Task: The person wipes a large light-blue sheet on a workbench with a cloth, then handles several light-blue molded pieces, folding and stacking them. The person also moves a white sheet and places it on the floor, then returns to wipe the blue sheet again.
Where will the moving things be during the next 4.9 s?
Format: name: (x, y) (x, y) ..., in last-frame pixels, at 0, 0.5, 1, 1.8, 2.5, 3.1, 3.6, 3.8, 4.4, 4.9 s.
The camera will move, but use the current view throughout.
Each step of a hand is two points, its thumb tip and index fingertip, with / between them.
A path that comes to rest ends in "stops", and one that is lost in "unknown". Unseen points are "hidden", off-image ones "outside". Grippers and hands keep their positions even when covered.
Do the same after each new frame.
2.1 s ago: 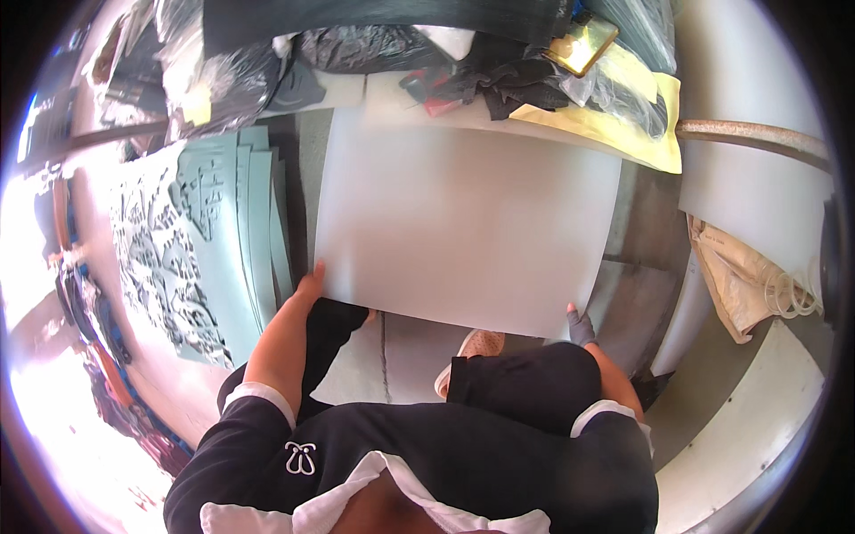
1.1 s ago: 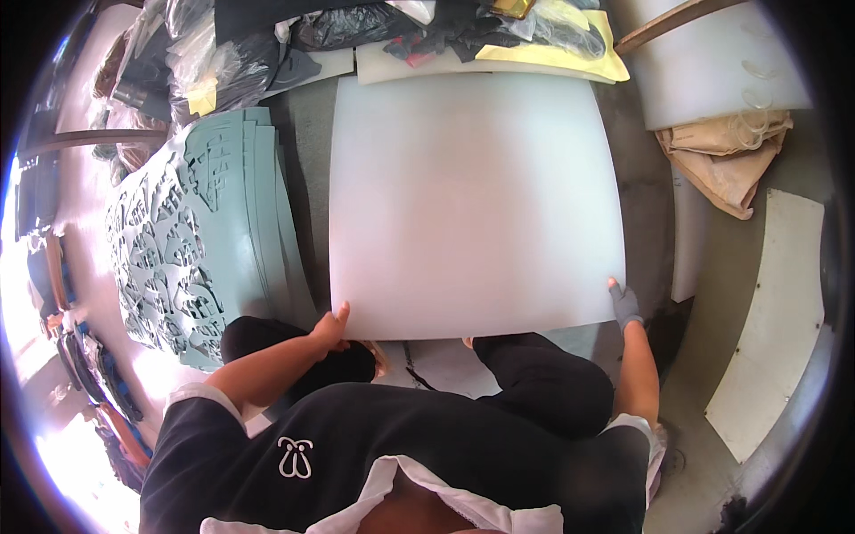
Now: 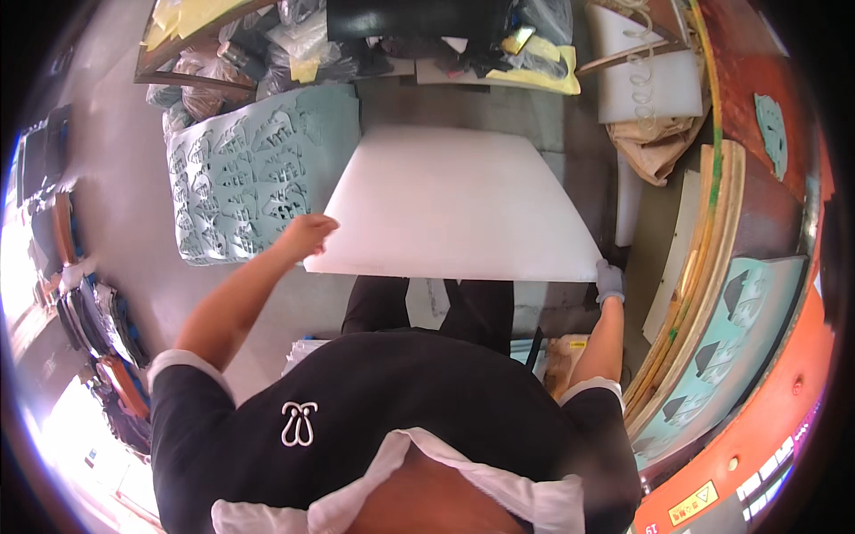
large white plastic board: (452, 203) (461, 196) (458, 196) (427, 188) (470, 167) (493, 116) (525, 111) (490, 117) (515, 100) (483, 69)
left hand: (332, 227)/(335, 226) (357, 272)/(379, 248) (353, 282)/(373, 251) (375, 289)/(381, 259) (334, 252)/(356, 222) (314, 114)/(346, 96) (383, 114)/(411, 83) (288, 136)/(325, 104) (363, 105)/(374, 79) (356, 33)/(364, 20)
right hand: (600, 260)/(598, 273) (597, 242)/(610, 240) (570, 200)/(588, 207) (513, 129)/(534, 129) (384, 256)/(383, 219) (506, 115)/(509, 112) (457, 89)/(455, 95) (459, 108)/(457, 111) (455, 75)/(462, 69) (410, 266)/(425, 275)

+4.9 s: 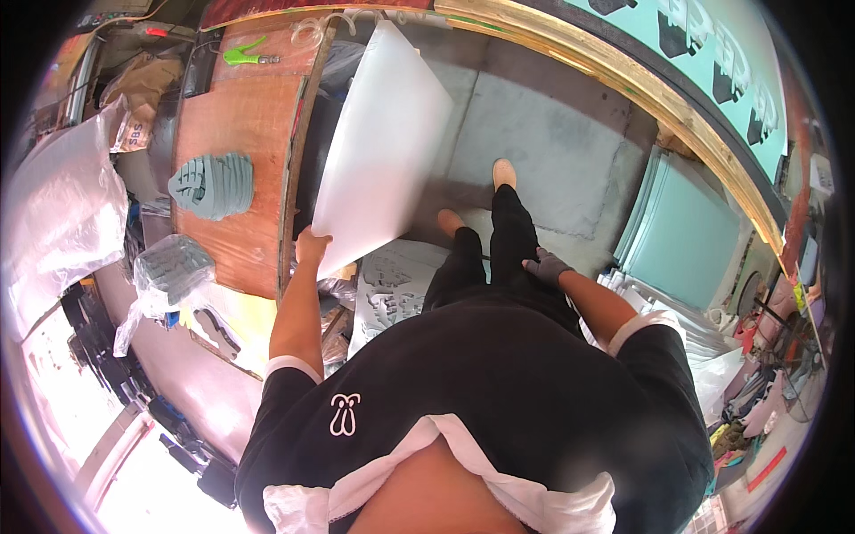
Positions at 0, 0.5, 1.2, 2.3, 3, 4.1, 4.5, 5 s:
large white plastic board: (383, 147) (379, 152) (400, 150) (456, 181) (477, 192) (501, 252) (536, 265) (564, 248)
left hand: (330, 238)/(321, 228) (331, 221)/(310, 226) (359, 248)/(346, 231) (448, 291)/(441, 262) (429, 288)/(431, 306) (384, 227)/(365, 228) (404, 214)/(380, 216) (453, 212)/(425, 213)
right hand: (522, 261)/(538, 249) (525, 262)/(541, 253) (522, 251)/(537, 243) (506, 75)/(523, 63) (522, 102)/(535, 89) (590, 281)/(594, 282) (592, 290)/(593, 291) (632, 282)/(631, 284)

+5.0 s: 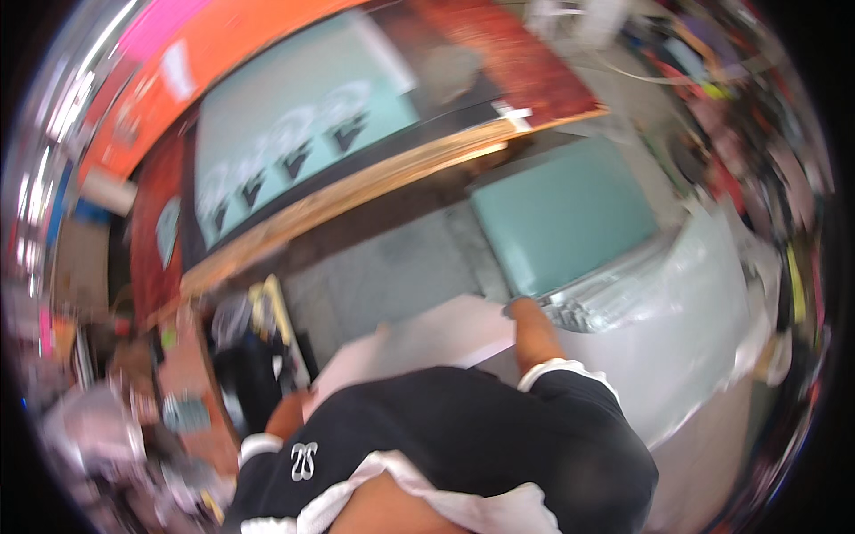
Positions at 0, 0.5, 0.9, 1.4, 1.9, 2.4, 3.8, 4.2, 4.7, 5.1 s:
large white plastic board: (407, 344) (416, 344) (394, 349) (378, 342) (360, 327) (369, 330) (331, 337) (349, 305) (363, 287) (360, 292)
left hand: (314, 376)/(308, 386) (338, 374)/(337, 379) (341, 381)/(343, 386) (331, 384)/(334, 386) (318, 364)/(321, 365) (320, 362)/(323, 364) (354, 330)/(339, 323) (335, 312)/(325, 303) (323, 302)/(308, 294) (322, 304)/(306, 297)
right hand: (499, 313)/(510, 312) (533, 313)/(544, 309) (525, 296)/(536, 290) (489, 293)/(500, 285) (482, 288)/(494, 280) (485, 288)/(497, 282) (392, 309)/(385, 299) (445, 253)/(443, 235) (506, 349)/(516, 346) (486, 332)/(496, 329)

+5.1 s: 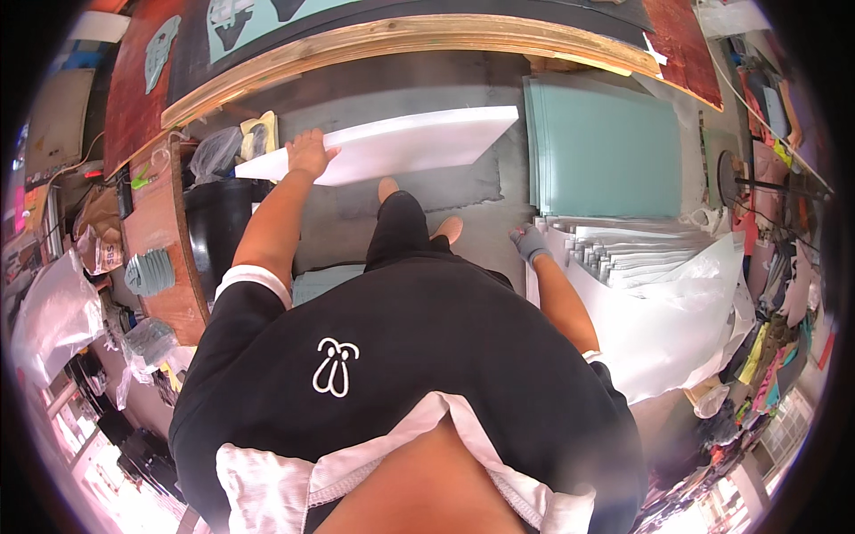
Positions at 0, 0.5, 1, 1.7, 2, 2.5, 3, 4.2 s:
large white plastic board: (387, 147) (376, 160) (375, 170) (409, 179) (383, 181) (406, 179) (384, 191) (372, 167)
left hand: (337, 151)/(319, 139) (357, 161)/(328, 158) (347, 172)/(334, 171) (346, 199)/(331, 181) (325, 197)/(318, 177) (312, 199)/(307, 183) (316, 213)/(313, 199) (191, 159)/(174, 149)
right hand: (507, 234)/(516, 234) (416, 157)/(429, 138) (430, 156)/(443, 150) (526, 160)/(536, 160) (456, 177)/(459, 162) (469, 177)/(467, 173) (445, 191)/(446, 178) (388, 167)/(391, 151)

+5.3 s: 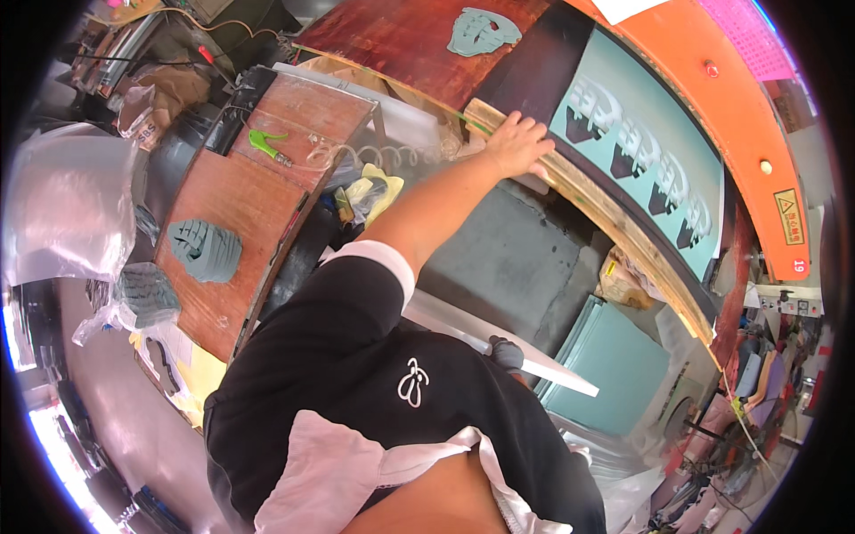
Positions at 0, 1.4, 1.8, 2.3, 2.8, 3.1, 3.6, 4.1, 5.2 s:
large white plastic board: (488, 340) (484, 307) (487, 309) (479, 306) (485, 312) (483, 313) (484, 317) (492, 319) (490, 322)
coiled air hose with green blow gun: (371, 158) (371, 158) (387, 139) (388, 126) (396, 134) (404, 142) (397, 150) (425, 149) (313, 71)
left hand: (542, 174)/(546, 150) (355, 183)/(362, 165) (336, 160)/(334, 158) (343, 107)/(345, 104) (374, 151)/(389, 136) (387, 155)/(399, 142) (372, 151)/(373, 148) (390, 158)/(388, 156) (377, 210)/(382, 207)
right hand: (487, 351)/(492, 346) (477, 330)/(483, 320) (475, 334)/(483, 324) (480, 330)/(484, 321) (479, 339)/(477, 333) (477, 342)/(476, 336) (473, 346)/(472, 340) (471, 346)/(471, 339) (461, 346)/(471, 336)

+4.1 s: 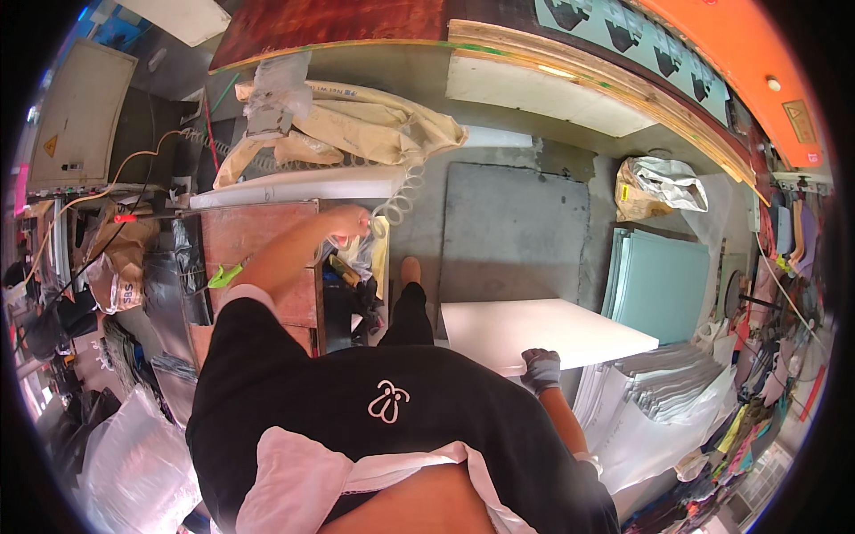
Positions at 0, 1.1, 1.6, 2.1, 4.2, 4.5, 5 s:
large white plastic board: (537, 334) (536, 338) (532, 336) (534, 341) (455, 205) (432, 193) (380, 185)
coiled air hose with green blow gun: (393, 208) (225, 184) stops
left hand: (363, 235)/(359, 230) (381, 290)/(383, 282) (465, 349)/(467, 363) (453, 356)/(452, 366) (362, 171)/(365, 182) (318, 174)/(322, 182) (266, 176)/(271, 181)
right hand: (527, 369)/(525, 362) (519, 374)/(523, 357) (608, 336)/(619, 333) unknown

